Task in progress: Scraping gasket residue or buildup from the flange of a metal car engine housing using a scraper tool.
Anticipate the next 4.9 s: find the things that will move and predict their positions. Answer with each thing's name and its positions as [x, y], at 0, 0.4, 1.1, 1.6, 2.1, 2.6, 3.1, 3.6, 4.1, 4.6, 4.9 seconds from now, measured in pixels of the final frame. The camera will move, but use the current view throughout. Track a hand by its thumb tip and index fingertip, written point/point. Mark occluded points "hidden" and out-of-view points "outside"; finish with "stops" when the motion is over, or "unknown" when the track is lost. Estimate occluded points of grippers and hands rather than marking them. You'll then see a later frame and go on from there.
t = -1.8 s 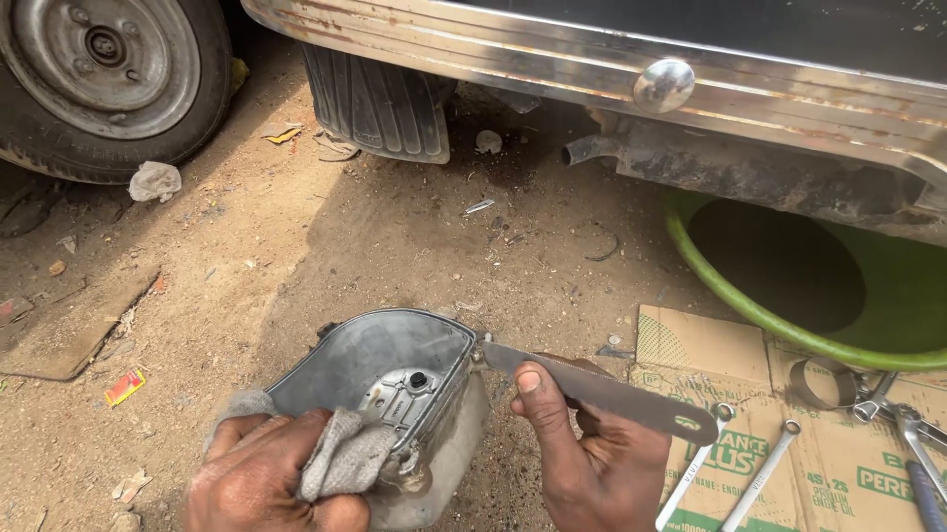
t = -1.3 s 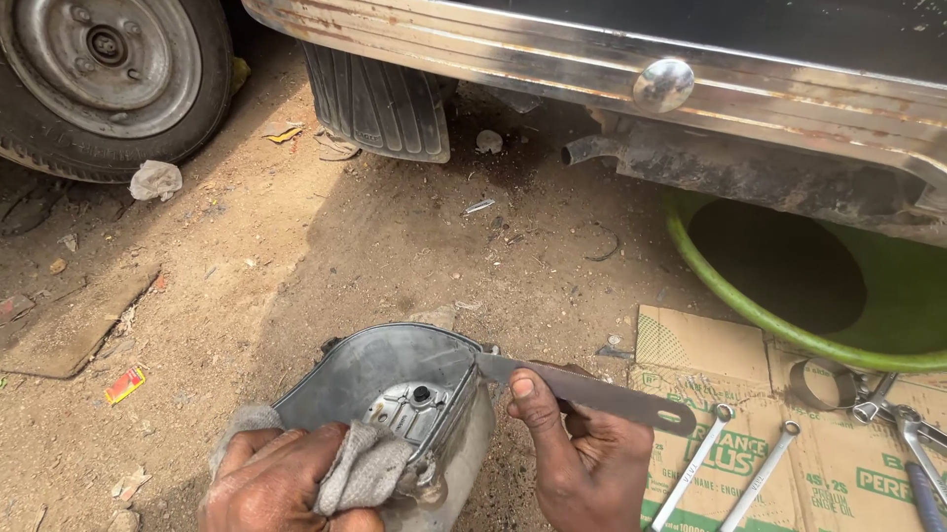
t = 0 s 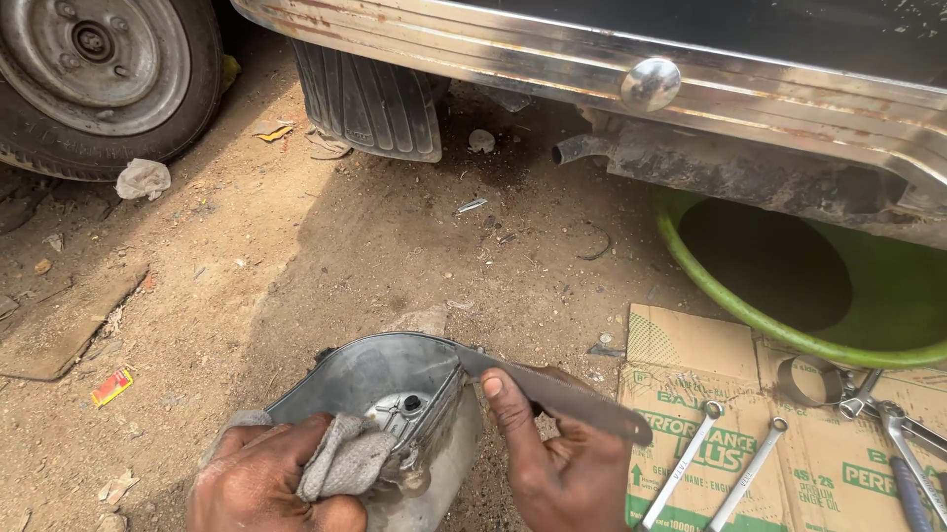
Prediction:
grey metal engine housing cover: [388, 426] [396, 430] [386, 431] [388, 429] [410, 437] [412, 429] [569, 446] [711, 476] [726, 520] [733, 518] [703, 510]
hacksaw blade scraper: [555, 395] [580, 409] [542, 424] [535, 440] [559, 384] [655, 434] [831, 469] [928, 454] stops
grey cloth rag: [346, 458] [343, 462] [322, 469] [317, 461] [318, 456] [319, 445] [469, 451] [627, 471] [593, 434] [698, 531] outside
left hand: [360, 491]/[325, 423] [366, 493]/[328, 430] [340, 500]/[333, 433] [358, 496]/[343, 428] [320, 487]/[348, 433] [326, 475]/[357, 414] [471, 480]/[505, 429] [640, 471]/[677, 450] [605, 438]/[603, 392] outside/[677, 486] outside/[676, 491]
right hand: [493, 386]/[487, 379] [515, 388]/[515, 377] [494, 408]/[492, 402] [474, 434]/[479, 427] [501, 414]/[501, 411] [632, 408]/[614, 432] [772, 466]/[759, 450] outside outside/[741, 523] outside/[740, 507] outside

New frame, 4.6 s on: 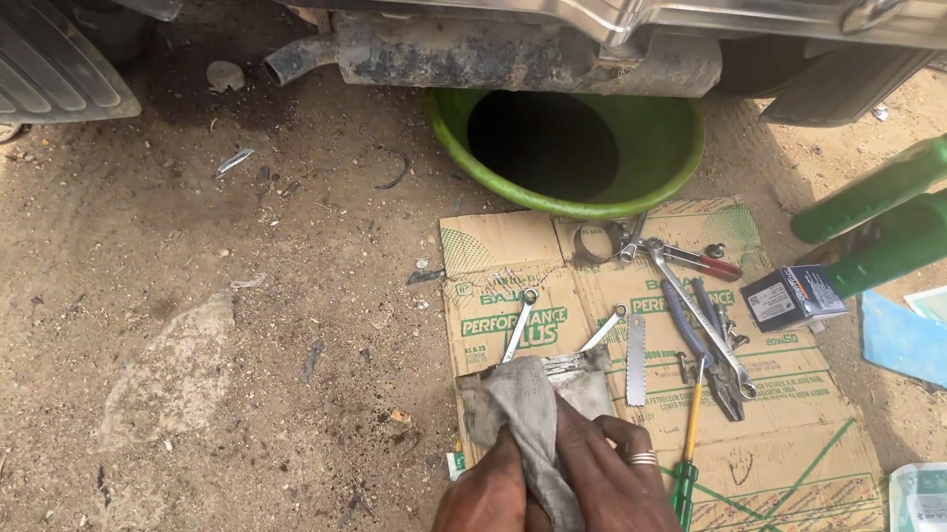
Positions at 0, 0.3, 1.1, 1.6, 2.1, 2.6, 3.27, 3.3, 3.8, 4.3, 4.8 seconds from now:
grey metal engine housing cover: [555, 396] [527, 401] [540, 413] [531, 407] [536, 419] [554, 403] [549, 423] [550, 422] [553, 399] [571, 394] [576, 389]
grey cloth rag: [528, 421] [619, 397] [542, 374] [514, 388] [556, 370] [632, 416] [549, 384] [525, 398] [637, 345] [661, 430] [526, 357]
silver ring spanner: [599, 334] [599, 334] [630, 331] [649, 329] hidden hidden [632, 400] stops
left hand: [533, 467]/[507, 385] [533, 462]/[505, 392] [518, 423]/[514, 393] [497, 414]/[500, 374] [498, 414]/[501, 377] [479, 393]/[499, 361] [495, 417]/[499, 335] [497, 419]/[497, 334] [490, 419]/[490, 332] [502, 415]/[496, 324] [498, 396]/[492, 330]
right hand: [554, 482]/[557, 384] [614, 428]/[632, 377] [531, 361]/[545, 334] [542, 341]/[558, 314] [560, 347]/[567, 309] [608, 426]/[593, 368] [570, 396]/[567, 353] [558, 387]/[559, 344] [612, 363]/[587, 327] [796, 431]/[799, 369] [559, 420]/[544, 341]

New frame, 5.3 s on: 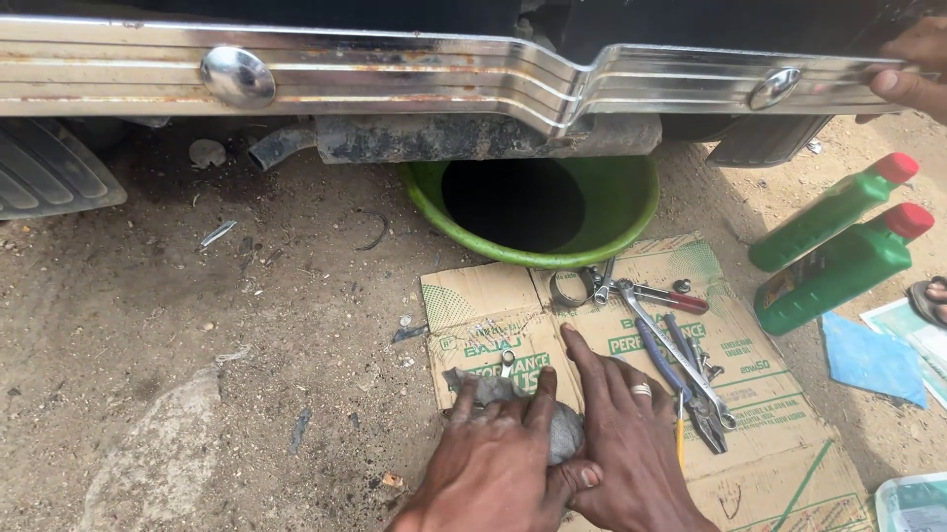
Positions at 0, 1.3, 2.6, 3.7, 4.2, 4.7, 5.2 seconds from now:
grey metal engine housing cover: [562, 440] [558, 421] outside outside outside outside outside
hacksaw blade scraper: [625, 385] [625, 385] [628, 400] [252, 505] outside outside outside
grey cloth rag: [518, 414] [496, 417] outside outside outside outside outside
left hand: [588, 468]/[535, 377] [605, 510]/[517, 455] outside outside outside outside outside
right hand: [560, 472]/[575, 329] [533, 443]/[604, 363] [599, 373]/[591, 368] [282, 465]/[277, 486] [262, 489]/[251, 508] [261, 499]/[256, 516] [242, 523]/outside

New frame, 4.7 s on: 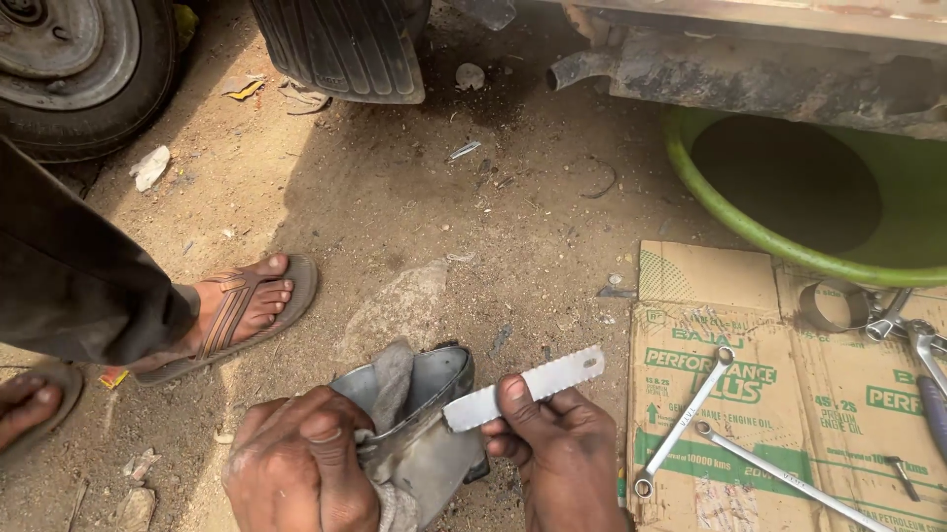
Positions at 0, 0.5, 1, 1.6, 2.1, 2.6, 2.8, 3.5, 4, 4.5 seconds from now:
grey metal engine housing cover: [414, 436] [431, 445] [432, 440] [433, 421] [440, 444] [433, 441] [427, 425] [420, 421] [426, 423] [427, 426]
hacksaw blade scraper: [524, 389] [516, 391] [527, 389] [509, 397] [521, 385] [520, 403] [523, 404] [547, 459] [533, 458] [539, 420]
grey cloth rag: [385, 473] [408, 468] [404, 464] [418, 467] [416, 445] [411, 457] [410, 464] [398, 453] [403, 455] [406, 473]
left hand: [332, 393]/[363, 435] [392, 417]/[391, 451] [395, 417]/[389, 456] [410, 429]/[401, 459] [437, 458]/[402, 478] [409, 439]/[396, 474] [388, 423]/[385, 467] [391, 417]/[383, 458] [399, 421]/[387, 452] [406, 409]/[392, 451]
right hand: [524, 369]/[512, 382] [508, 380]/[496, 394] [502, 384]/[493, 398] [509, 377]/[498, 393] [492, 388]/[481, 408] [505, 396]/[499, 408] [494, 414]/[494, 415] [473, 446]/[473, 440] [461, 455]/[462, 446] [464, 435]/[459, 427]

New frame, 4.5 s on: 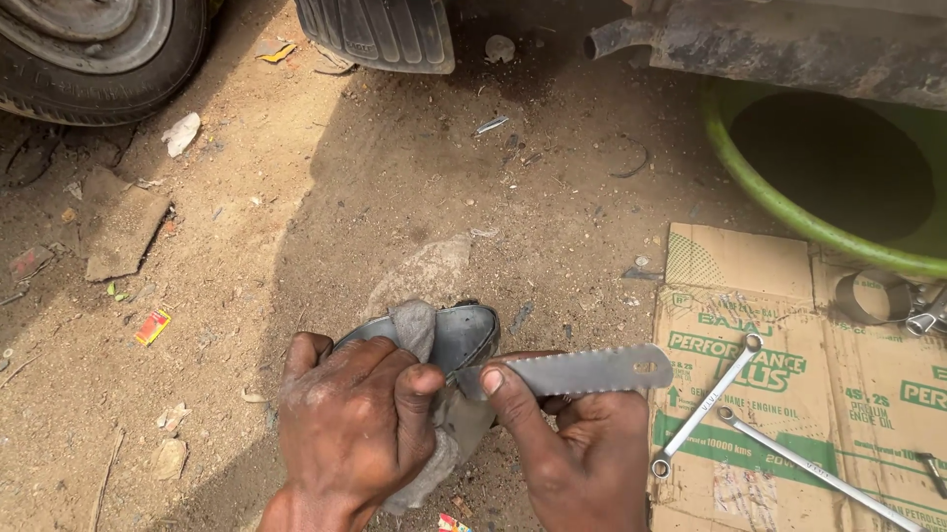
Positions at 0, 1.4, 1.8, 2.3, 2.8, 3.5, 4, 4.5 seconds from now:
hacksaw blade scraper: [565, 372] [561, 375] [548, 380] [561, 360] [575, 366] [570, 377] [575, 376] [578, 368]
grey cloth rag: [426, 421] [437, 439] [429, 435] [430, 432] [433, 436] [435, 437] [437, 442] [433, 445]
left hand: [429, 358]/[412, 401] [426, 354]/[416, 393] [419, 349]/[412, 393] [432, 357]/[415, 402] [421, 347]/[411, 391] [423, 349]/[412, 387] [419, 349]/[409, 390] [408, 348]/[401, 398]
right hand: [485, 387]/[480, 380] [498, 373]/[491, 373] [492, 373]/[486, 372] [483, 372]/[480, 371] [497, 370]/[495, 365] stops

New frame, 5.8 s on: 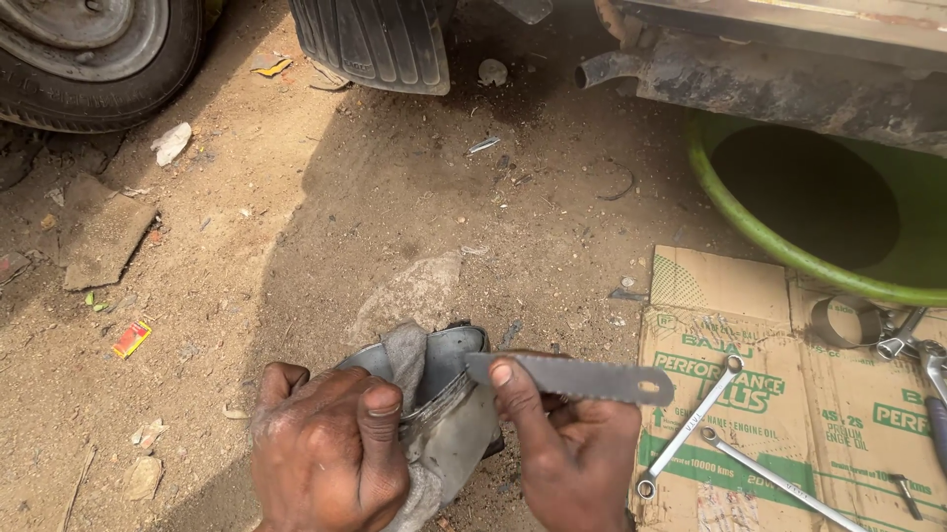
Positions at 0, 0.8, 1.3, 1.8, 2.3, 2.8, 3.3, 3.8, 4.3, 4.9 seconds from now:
grey metal engine housing cover: [436, 409] [432, 424] [434, 423] [441, 429] [431, 427] [431, 427] [437, 426] [425, 429] [417, 419] [421, 395]
hacksaw blade scraper: [570, 377] [562, 402] [572, 389] [590, 376] [589, 367] [588, 369] [599, 372] [586, 370] [572, 377] [532, 337]
grey cloth rag: [414, 473] [392, 467] [390, 471] [397, 473] [389, 481] [389, 483] [391, 473] [374, 504] [369, 502] [371, 459]
left hand: [380, 370]/[381, 427] [351, 368]/[375, 424] [351, 371]/[380, 426] [363, 378]/[381, 431] [347, 380]/[367, 434] [350, 386]/[369, 442] [341, 387]/[369, 438] [320, 380]/[354, 429] [320, 375]/[352, 424] [327, 336]/[353, 384]
right hand: [497, 380]/[492, 374] [508, 379]/[502, 378] [513, 373]/[509, 376] [518, 372]/[514, 368] [521, 371]/[519, 369] [517, 373]/[513, 376] [526, 369]/[521, 367] [520, 372]/[515, 366] [510, 366]/[504, 366] [493, 343]/[482, 348]

